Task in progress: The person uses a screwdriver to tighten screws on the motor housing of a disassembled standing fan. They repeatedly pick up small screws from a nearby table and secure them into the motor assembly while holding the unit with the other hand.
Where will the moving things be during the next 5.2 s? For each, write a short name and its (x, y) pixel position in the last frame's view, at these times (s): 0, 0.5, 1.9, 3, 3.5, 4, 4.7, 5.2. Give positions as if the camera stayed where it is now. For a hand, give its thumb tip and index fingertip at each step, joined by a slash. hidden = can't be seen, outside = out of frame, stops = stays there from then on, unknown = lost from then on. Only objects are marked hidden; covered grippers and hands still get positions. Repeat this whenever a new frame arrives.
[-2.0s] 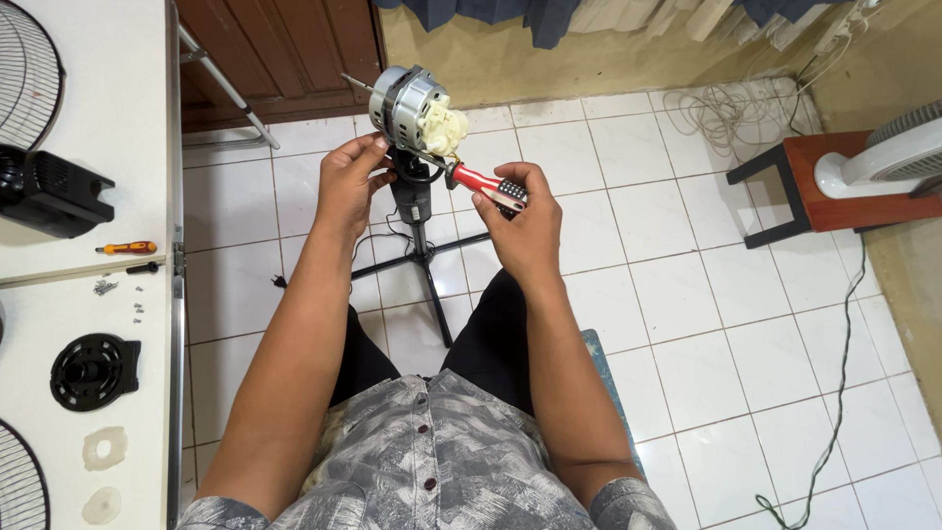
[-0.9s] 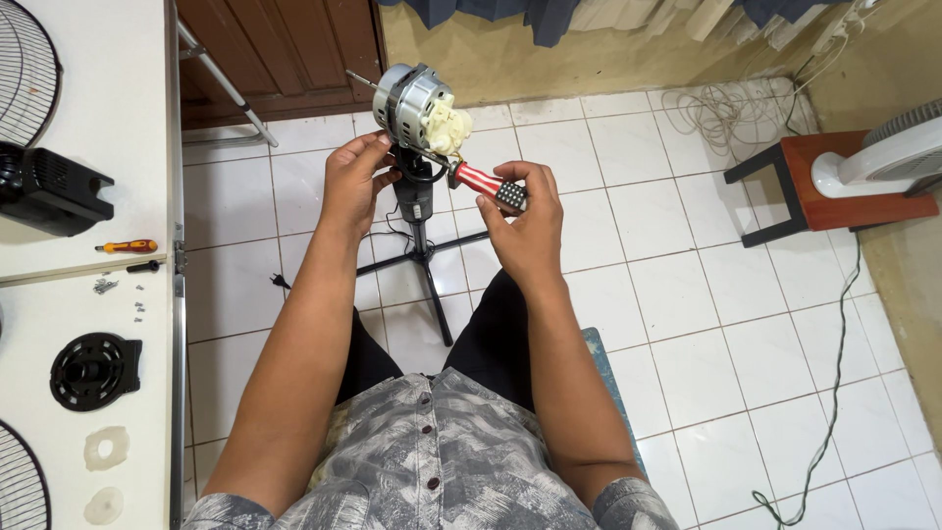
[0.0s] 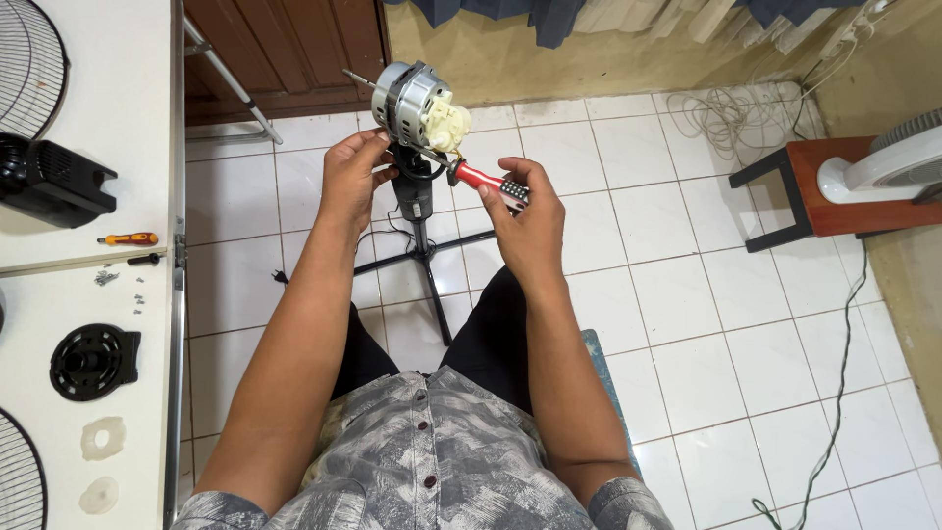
right hand: (482, 186)/(502, 165) (493, 177)/(516, 149) (479, 185)/(496, 170) (496, 179)/(500, 173) (484, 186)/(499, 170) (478, 187)/(495, 168) (470, 196)/(492, 170) (464, 194)/(484, 164)

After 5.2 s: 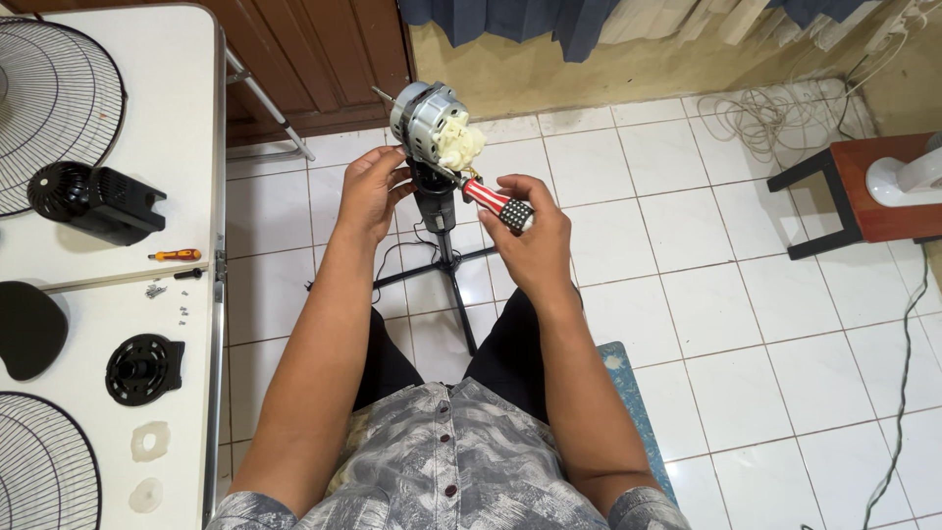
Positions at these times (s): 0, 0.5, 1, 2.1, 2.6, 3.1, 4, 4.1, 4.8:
screwdriver with stars-and-stripes handle: (489, 199) (491, 199) (490, 204) (487, 199) (487, 200) (488, 199) (497, 210) (497, 209) (499, 217)
left hand: (401, 153)/(405, 157) (402, 151)/(408, 153) (401, 153)/(408, 152) (391, 160)/(384, 157) (354, 154)/(385, 152) (421, 161)/(412, 152) (411, 163)/(411, 157) (396, 162)/(402, 159) (405, 168)/(424, 165)
right hand: (481, 209)/(500, 180) (486, 209)/(511, 175) (486, 217)/(492, 187) (477, 206)/(489, 192) (477, 205)/(491, 192) (477, 207)/(487, 193) (484, 213)/(490, 201) (485, 214)/(490, 202) (489, 221)/(495, 209)

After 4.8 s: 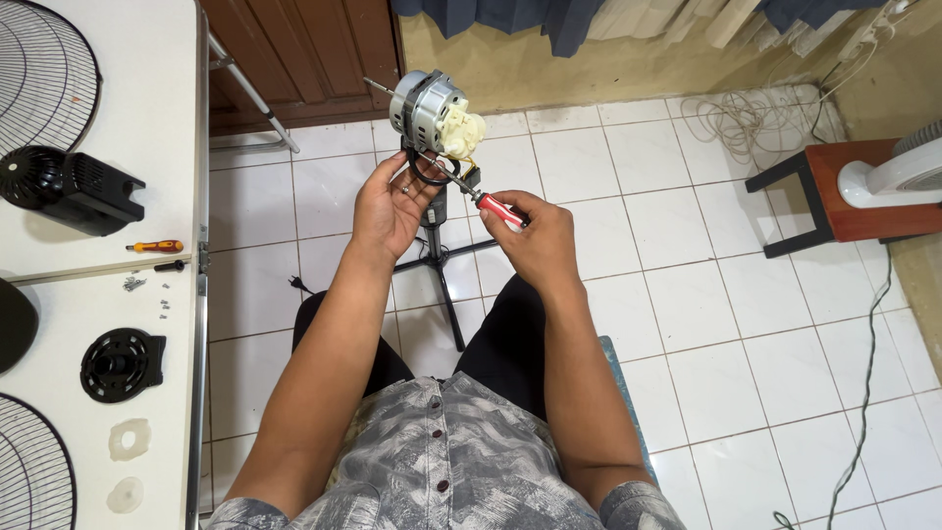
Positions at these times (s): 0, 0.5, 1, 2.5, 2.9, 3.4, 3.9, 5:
screwdriver with stars-and-stripes handle: (495, 208) (490, 213) (453, 233) (442, 254) (454, 246) (460, 236) (450, 238) (445, 242)
long silver screw: hidden (400, 168) (376, 202) (411, 245) (417, 237) (417, 225) (397, 231) (391, 232)
left hand: (398, 157)/(417, 154) (384, 159)/(404, 158) (361, 176)/(384, 175) (363, 220)/(405, 191) (388, 229)/(412, 202) (404, 234)/(412, 225) (380, 232)/(380, 222) (379, 236)/(375, 207)
right hand: (484, 211)/(490, 200) (478, 218)/(484, 202) (440, 240)/(449, 218) (414, 252)/(418, 244) (419, 245)/(426, 241) (419, 233)/(421, 233) (405, 238)/(409, 232) (399, 237)/(402, 234)

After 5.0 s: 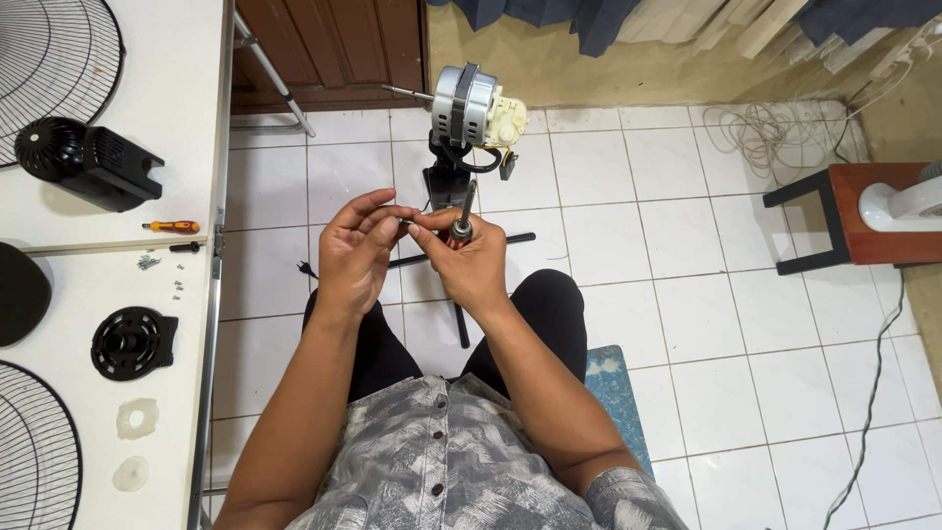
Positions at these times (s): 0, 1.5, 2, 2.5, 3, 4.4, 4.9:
screwdriver with stars-and-stripes handle: (459, 236) (294, 259) (241, 285) (250, 282) (259, 275) (541, 222) (558, 223)
long silver screw: (405, 221) (251, 271) (198, 296) (143, 283) (166, 263) hidden hidden
left hand: (392, 224)/(390, 195) (243, 278)/(241, 266) (194, 308)/(195, 297) (143, 288)/(140, 285) (171, 275)/(162, 266) (469, 183)/(466, 164) (505, 138)/(462, 85)
right hand: (413, 227)/(415, 224) (254, 276)/(269, 275) (203, 302)/(215, 297) (217, 290)/(220, 288) (230, 283)/(231, 280) (510, 218)/(515, 201) (528, 219)/(534, 204)

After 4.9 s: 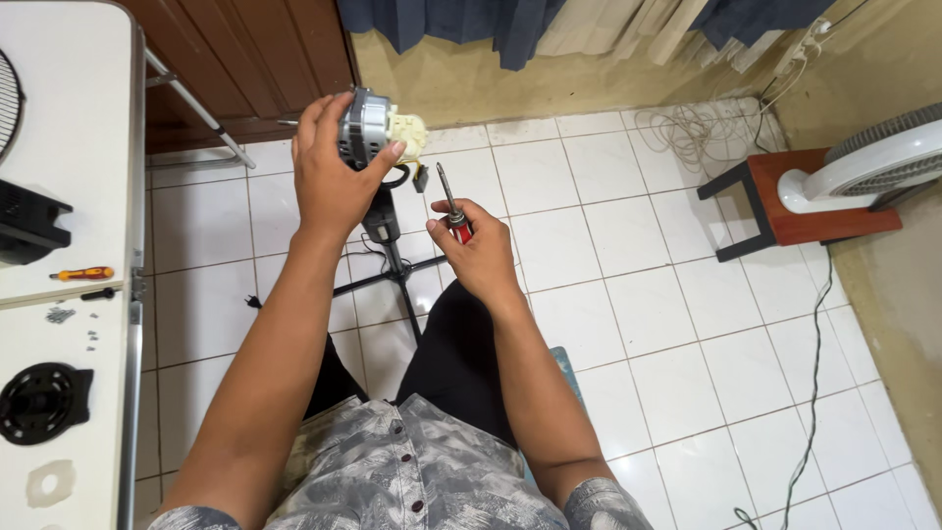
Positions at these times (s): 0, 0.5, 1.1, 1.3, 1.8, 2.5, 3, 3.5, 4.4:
screwdriver with stars-and-stripes handle: (459, 227) (463, 211) (401, 163) (394, 166) (391, 179) (392, 223) (380, 230) (375, 225) (369, 228)
silver fan motor with cream gearbox: (374, 130) (336, 122) (330, 126) (326, 131) (322, 131) (332, 125) (339, 125) stops
left hand: (398, 149)/(349, 100) (344, 137)/(305, 82) (312, 134)/(293, 87) (294, 141)/(289, 87) (307, 154)/(299, 87) (318, 137)/(314, 76) (348, 146)/(338, 86) (353, 141)/(340, 86) (358, 141)/(338, 81)
right hand: (429, 224)/(435, 210) (432, 210)/(435, 196) (355, 173)/(369, 123) (341, 181)/(362, 134) (348, 181)/(363, 142) (379, 218)/(387, 187) (368, 235)/(375, 198) (367, 231)/(370, 191) (378, 206)/(353, 199)

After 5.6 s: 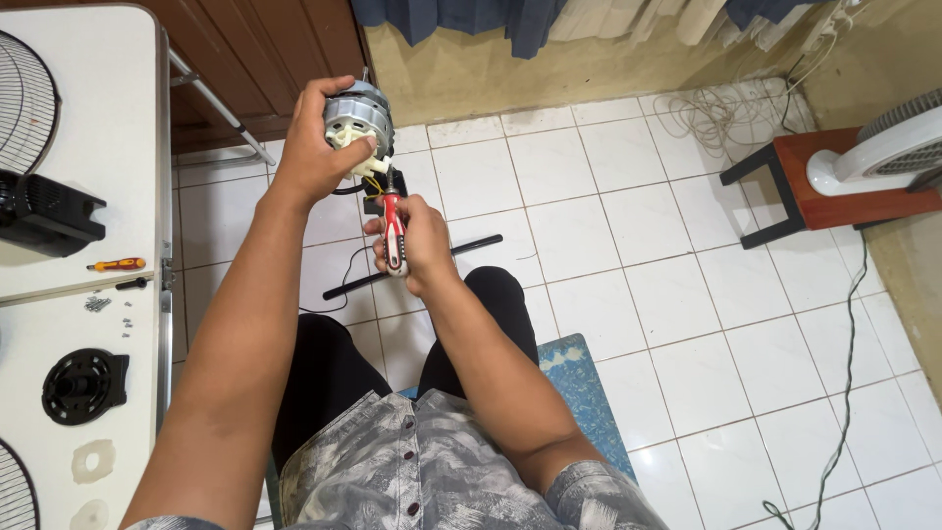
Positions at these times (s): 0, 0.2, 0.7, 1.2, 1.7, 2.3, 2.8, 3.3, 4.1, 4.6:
right hand: (401, 200)/(376, 203) (392, 196)/(374, 196) (391, 203)/(363, 204) (391, 199)/(377, 212) (382, 202)/(383, 207) (377, 204)/(371, 213) (383, 203)/(362, 211) (389, 206)/(360, 210) (380, 209)/(375, 213) (386, 204)/(370, 211)

